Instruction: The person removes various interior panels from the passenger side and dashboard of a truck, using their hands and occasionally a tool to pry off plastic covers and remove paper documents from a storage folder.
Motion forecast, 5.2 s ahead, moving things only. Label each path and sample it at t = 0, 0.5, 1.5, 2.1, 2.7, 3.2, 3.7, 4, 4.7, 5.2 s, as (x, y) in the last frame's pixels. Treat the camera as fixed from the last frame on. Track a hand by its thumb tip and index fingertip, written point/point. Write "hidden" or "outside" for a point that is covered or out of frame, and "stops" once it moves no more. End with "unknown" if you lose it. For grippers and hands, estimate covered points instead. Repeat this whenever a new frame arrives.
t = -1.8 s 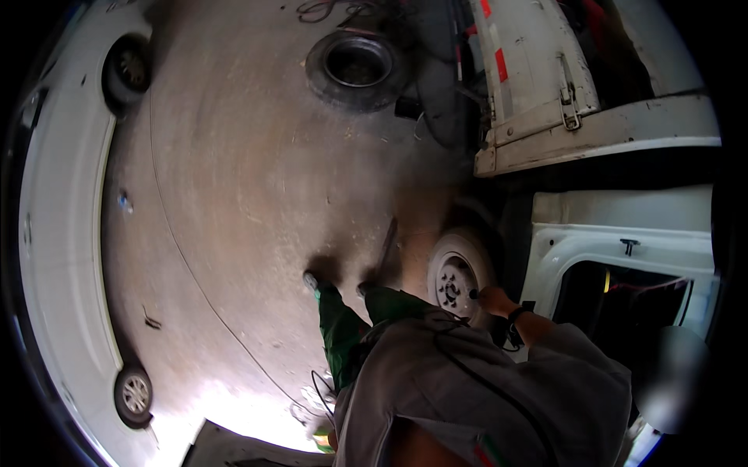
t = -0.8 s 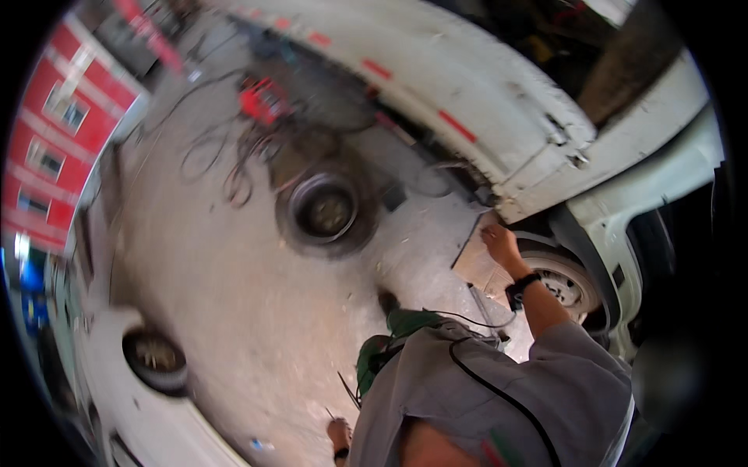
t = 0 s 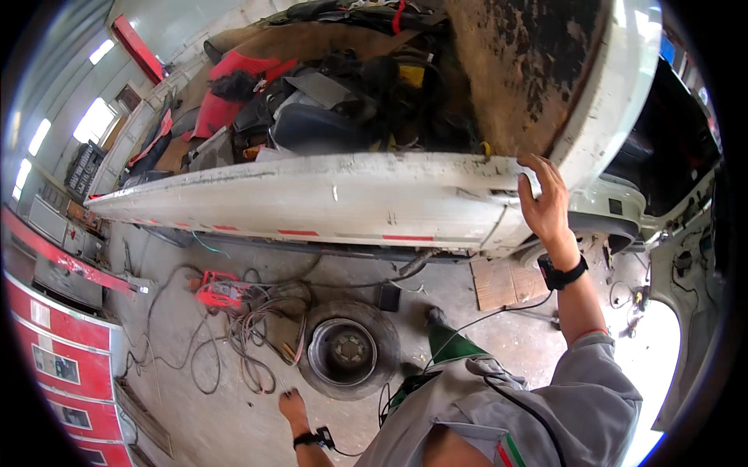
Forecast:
thin metal screwdriver: (365, 402) (229, 168) (239, 160) (242, 157) (242, 155) (243, 154) (237, 158) (229, 162) (238, 155) (242, 156)
left hand: (292, 387)/(291, 393) (234, 167)/(229, 174) (238, 162)/(234, 166) (241, 157)/(236, 163) (241, 157)/(235, 165) (242, 156)/(236, 163) (234, 159)/(230, 162) (228, 163)/(223, 161) (238, 157)/(234, 163) (241, 158)/(237, 163)
right hand: (528, 174)/(526, 159) (505, 167)/(502, 162) (507, 163)/(507, 166) (506, 163)/(503, 163) (507, 165)/(504, 162) (507, 164)/(503, 162) (508, 165)/(503, 162) (509, 169)/(505, 167) (509, 165)/(511, 168) (514, 168)/(513, 169)

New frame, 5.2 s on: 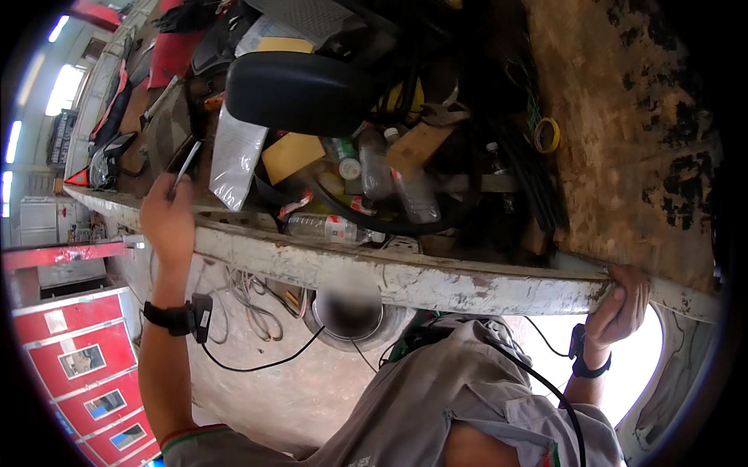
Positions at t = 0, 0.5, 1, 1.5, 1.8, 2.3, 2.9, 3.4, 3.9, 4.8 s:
thin metal screwdriver: (183, 170) (185, 164) (189, 152) (192, 159) (196, 166) (193, 172) (194, 170) (189, 173) (191, 164) (186, 162)
grey plastic glove box with documents: (298, 26) (298, 26) (298, 26) (298, 26) (284, 19) (300, 24) (298, 35) (306, 25) (353, 36) (384, 5)
left hand: (182, 177)/(180, 182) (186, 170)/(184, 172) (186, 166)/(185, 165) (187, 170)/(186, 179) (189, 178)/(189, 184) (187, 185)/(184, 191) (189, 183)/(186, 188) (184, 184)/(181, 191) (184, 177)/(184, 186) (181, 173)/(181, 182)
right hand: (622, 287)/(616, 269) (623, 278)/(618, 262) (647, 243)/(646, 222) outside (303, 23)/outside (331, 39)/(347, 8) (337, 25)/(347, 18) (340, 9)/(352, 2) outside outside

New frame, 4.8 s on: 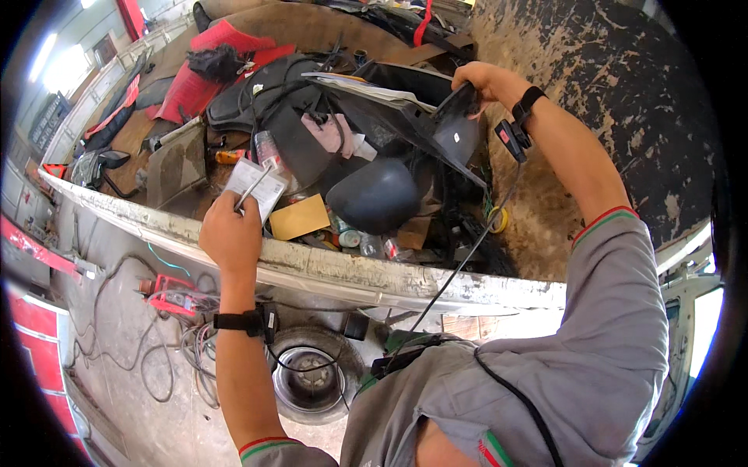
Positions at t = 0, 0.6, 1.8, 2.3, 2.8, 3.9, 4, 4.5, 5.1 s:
thin metal screwdriver: (251, 188) (183, 211) hidden hidden hidden hidden hidden hidden hidden
grey plastic glove box with documents: (397, 114) (434, 162) (528, 447) (526, 442) (526, 446) (527, 444) (527, 447) (542, 445) outside
left hand: (246, 194)/(238, 204) (198, 207)/(224, 199) (528, 451)/(536, 423) (526, 429)/(535, 405) (527, 426)/(538, 410) (534, 433)/(549, 415) (534, 434)/(549, 416) outside/(550, 454) unknown
right hand: (453, 88)/(456, 92) (607, 177)/(571, 116) outside/(545, 456) outside/(535, 466) outside outside outside outside/(558, 466) unknown

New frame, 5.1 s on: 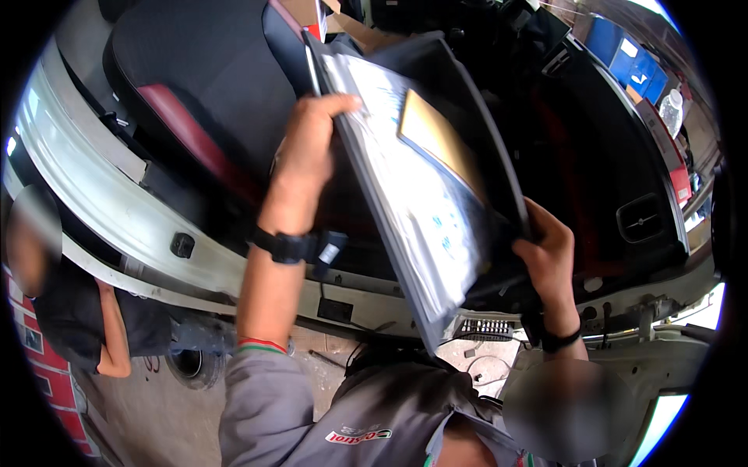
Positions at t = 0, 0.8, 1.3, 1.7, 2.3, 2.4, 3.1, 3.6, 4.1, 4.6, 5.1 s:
thin metal screwdriver: hidden (321, 105) hidden hidden hidden hidden (295, 250) (378, 240) (451, 212) (521, 281) (525, 268)
grey plastic glove box with documents: (418, 175) (377, 149) (379, 142) (337, 150) (295, 150) (290, 149) (299, 151) stops
left hand: (357, 106)/(368, 103) (346, 120)/(348, 117) (370, 154)/(358, 111) (304, 158)/(297, 152) (228, 165)/(239, 183) (229, 164)/(239, 184) (316, 249)/(311, 252) (391, 240)/(383, 233) (467, 227)/(464, 225) (508, 286)/(505, 288) (520, 279)/(517, 287)
right hand: (520, 251)/(518, 206) (433, 149)/(432, 139) (433, 140)/(426, 147) (397, 174)/(393, 177) (381, 206)/(372, 186) (408, 214)/(401, 203) (425, 234)/(423, 224) (487, 250)/(487, 240) (586, 244)/(587, 237) (579, 241)/(581, 236) (590, 259)/(592, 254)

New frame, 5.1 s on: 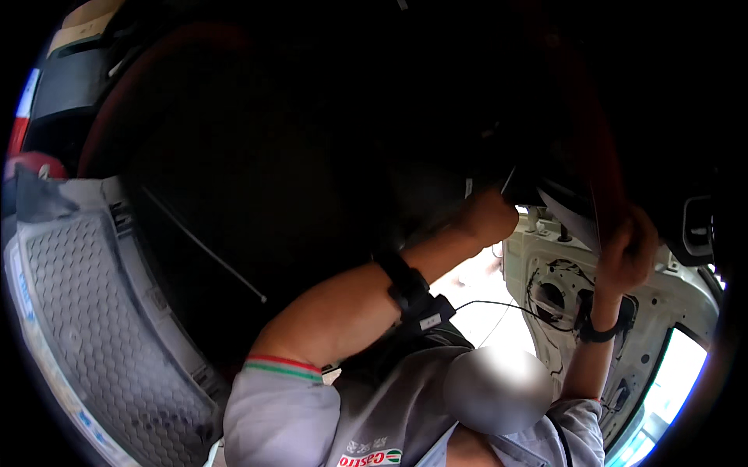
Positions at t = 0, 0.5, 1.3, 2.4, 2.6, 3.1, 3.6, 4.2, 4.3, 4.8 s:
thin metal screwdriver: (507, 182) (511, 180) (518, 185) (524, 191) (521, 197) (491, 192) (466, 184) hidden hidden hidden
left hand: (507, 214)/(503, 215) (509, 201)/(506, 203) (515, 199)/(508, 209) (518, 216)/(511, 213) (515, 218)/(511, 214) (494, 216)/(493, 218) (467, 203)/(465, 205) (456, 195)/(453, 198) (456, 193)/(453, 196) (459, 198)/(458, 204)
right hand: (631, 218)/(635, 207) (640, 231)/(644, 220) (642, 236)/(645, 224) (642, 236)/(645, 225) (640, 232)/(643, 218) (603, 208)/(613, 203) (572, 186)/(578, 189) (558, 178)/(566, 175) (559, 179)/(566, 175) (572, 190)/(575, 192)

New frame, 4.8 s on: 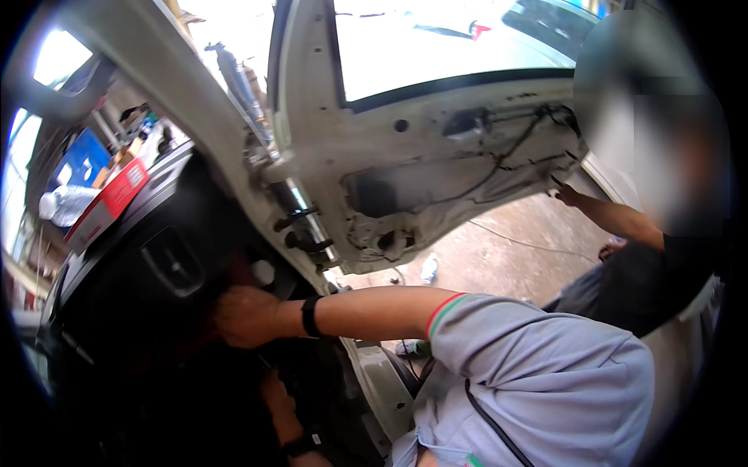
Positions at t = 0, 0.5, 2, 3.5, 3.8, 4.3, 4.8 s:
thin metal screwdriver: hidden hidden (272, 361) (272, 333) (269, 329) (270, 335) hidden
metal T-handle socket wrench: (162, 347) (162, 347) (162, 347) (162, 347) (165, 353) (171, 455) outside
left hand: (275, 367)/(281, 363) (271, 366)/(274, 360) (279, 361)/(285, 357) (284, 339)/(288, 337) (280, 334)/(287, 334) (284, 342)/(288, 338) (273, 338)/(279, 334)
right hand: (227, 336)/(231, 326) (228, 334)/(228, 324) (229, 327)/(228, 320) (201, 295)/(194, 291) (197, 290)/(193, 284) (195, 395)/(185, 390) outside

